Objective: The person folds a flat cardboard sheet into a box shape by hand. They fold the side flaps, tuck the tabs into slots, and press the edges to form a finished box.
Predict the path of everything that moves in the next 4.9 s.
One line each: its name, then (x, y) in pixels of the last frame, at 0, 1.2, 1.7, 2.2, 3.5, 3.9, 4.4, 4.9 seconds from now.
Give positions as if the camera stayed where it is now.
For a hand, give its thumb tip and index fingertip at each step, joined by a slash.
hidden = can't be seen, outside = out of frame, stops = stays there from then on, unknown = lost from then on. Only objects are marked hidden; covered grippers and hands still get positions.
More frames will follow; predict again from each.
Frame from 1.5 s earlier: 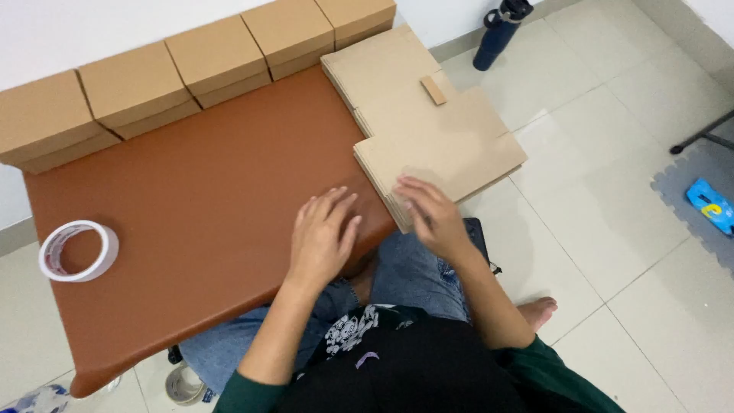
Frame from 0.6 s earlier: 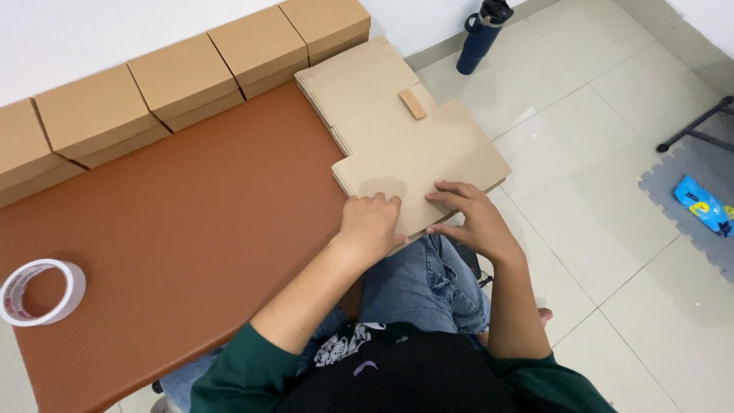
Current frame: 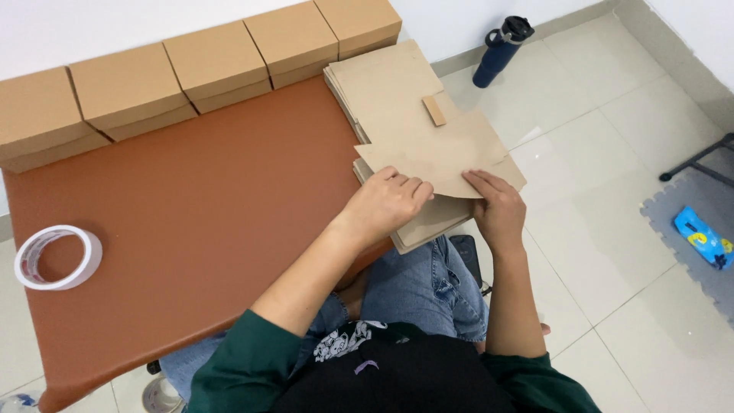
flat die-cut cardboard box sheet: (413, 128) (208, 236) (189, 241) (197, 241) (215, 214) (218, 209) (221, 212) (235, 202)
left hand: (417, 193)/(418, 192) (256, 323)/(249, 279) (222, 328)/(229, 283) (229, 324)/(240, 282) (187, 305)/(171, 279) (178, 299)/(176, 275) (195, 295)/(189, 276) (230, 240)/(208, 224)

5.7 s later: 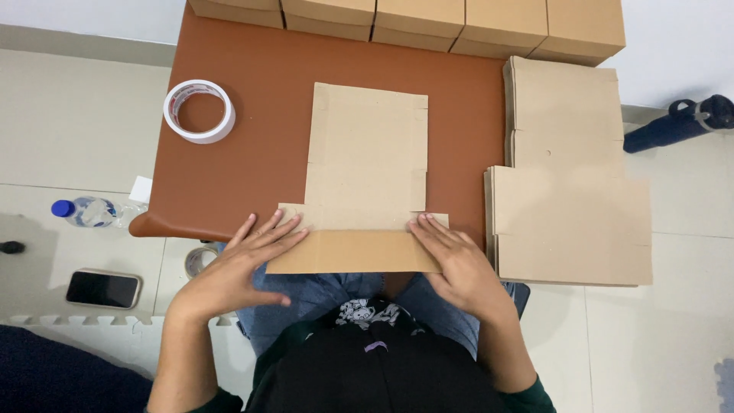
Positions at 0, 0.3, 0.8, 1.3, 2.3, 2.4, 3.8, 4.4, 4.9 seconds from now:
flat die-cut cardboard box sheet: (366, 186) (362, 178) (361, 155) (360, 155) (361, 158) (358, 162) (355, 183) (357, 181) (392, 181)
left hand: (293, 299)/(307, 236) (284, 219)/(294, 218) (285, 173)/(277, 175) (309, 188)/(323, 165) (298, 187)/(311, 155) (303, 192)/(307, 163) (270, 210)/(247, 171) (273, 202)/(256, 158) (413, 226)/(403, 164)
right hand: (425, 270)/(409, 224) (434, 245)/(421, 227) (430, 188)/(463, 147) (384, 200)/(380, 165) (405, 198)/(420, 167) (394, 213)/(390, 190) (431, 209)/(428, 168) (367, 230)/(357, 199) (429, 193)/(419, 165)

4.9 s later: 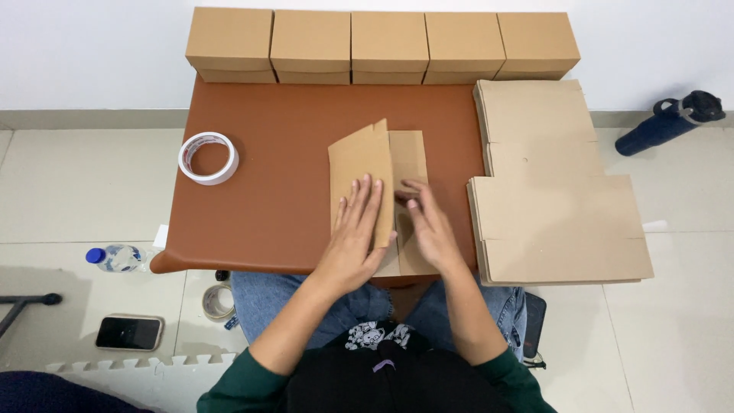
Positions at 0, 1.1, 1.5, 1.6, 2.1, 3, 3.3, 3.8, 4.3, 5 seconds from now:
flat die-cut cardboard box sheet: (374, 197) (377, 204) (381, 208) (381, 207) (378, 207) (351, 210) (349, 208) (349, 203) (351, 201) (325, 198)
left hand: (395, 234)/(380, 180) (377, 161)/(358, 127) (412, 260)/(392, 209) (419, 265)/(396, 209) (418, 235)/(413, 187) (262, 232)/(258, 185) (302, 226)/(280, 192) (315, 181)/(286, 153) (311, 176)/(283, 145) (234, 214)/(231, 203)
right hand: (410, 205)/(399, 182) (402, 220)/(400, 189) (431, 214)/(426, 189) (431, 213)/(426, 191) (435, 205)/(428, 190) (420, 209)/(412, 199) (401, 218)/(396, 204) (389, 224)/(390, 201) (387, 225)/(390, 202) (401, 228)/(387, 217)

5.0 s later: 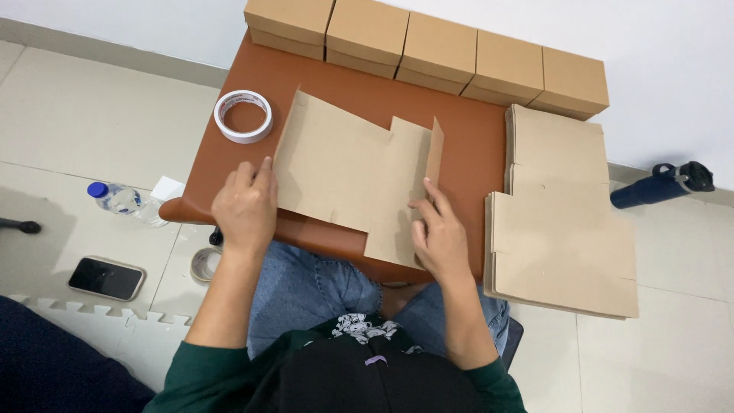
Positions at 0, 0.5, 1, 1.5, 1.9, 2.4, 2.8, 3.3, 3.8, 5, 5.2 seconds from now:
flat die-cut cardboard box sheet: (358, 178) (346, 173) (345, 171) (343, 173) (343, 172) (341, 169) (341, 170) (339, 164) (338, 161) (370, 165) (371, 165)
left hand: (265, 174)/(266, 163) (292, 186)/(287, 167) (384, 214)/(411, 207) (398, 226)/(414, 207) (397, 225)/(406, 214) (376, 243)/(383, 208) (339, 244)/(351, 210) (346, 204)/(349, 180) (329, 204)/(345, 198) (343, 204)/(343, 192) (343, 198)/(345, 182)
right hand: (424, 222)/(412, 209) (453, 247)/(428, 217) (423, 260)/(420, 234) (432, 211)/(441, 193) (408, 234)/(403, 211) (418, 238)/(420, 222) (403, 249)/(415, 218) (406, 232)/(392, 223) (356, 224)/(340, 215) (374, 211)/(373, 199) (377, 207)/(372, 195)

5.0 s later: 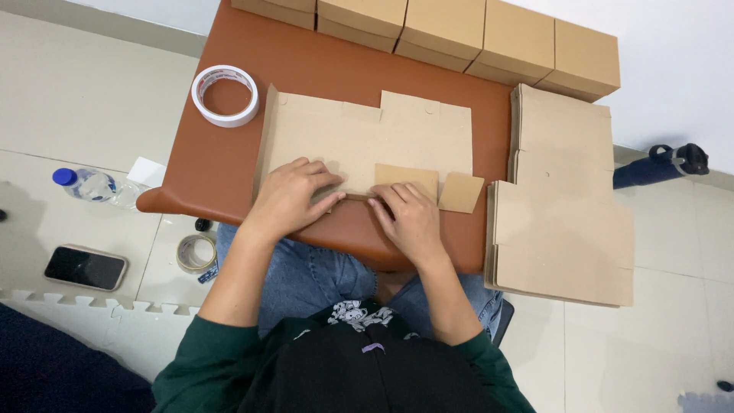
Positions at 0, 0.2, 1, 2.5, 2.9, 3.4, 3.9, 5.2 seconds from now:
left hand: (340, 195)/(340, 182) (339, 188)/(342, 170) (282, 216)/(288, 176) (239, 181)/(251, 157) (235, 175)/(249, 147) (252, 176)/(247, 174) (288, 125)/(239, 84) (384, 214)/(365, 172)
right hand: (373, 202)/(372, 190) (377, 198)/(371, 185) (324, 215)/(338, 199) (259, 185)/(264, 175) (260, 194)/(249, 188) (403, 203)/(419, 165) (425, 243)/(424, 213) (395, 261)/(393, 241)

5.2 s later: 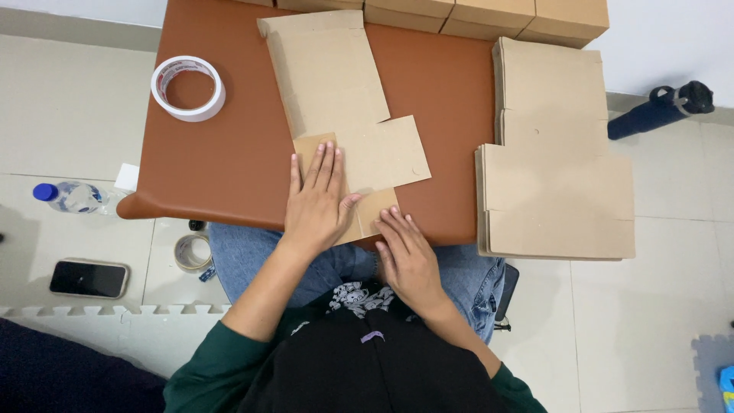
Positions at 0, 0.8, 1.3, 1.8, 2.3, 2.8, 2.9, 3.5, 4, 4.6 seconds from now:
flat die-cut cardboard box sheet: (346, 132) (348, 130) (340, 133) (340, 135) (338, 136) (337, 135) (338, 134) (336, 155) stops
left hand: (363, 193)/(340, 152) (371, 205)/(346, 154) (371, 209)/(364, 162) (369, 209)/(362, 166) (369, 210)/(362, 167) (369, 209)/(362, 166) (369, 209)/(361, 165) (364, 230)/(361, 187) stops
right hand: (379, 241)/(375, 221) (387, 204)/(430, 158) (385, 211)/(371, 186) (381, 170)/(359, 145) (373, 162)/(375, 120) (372, 130)/(359, 105) (375, 117)/(358, 103) (372, 129)/(376, 93) (369, 109)/(352, 79) (360, 71)/(346, 39)

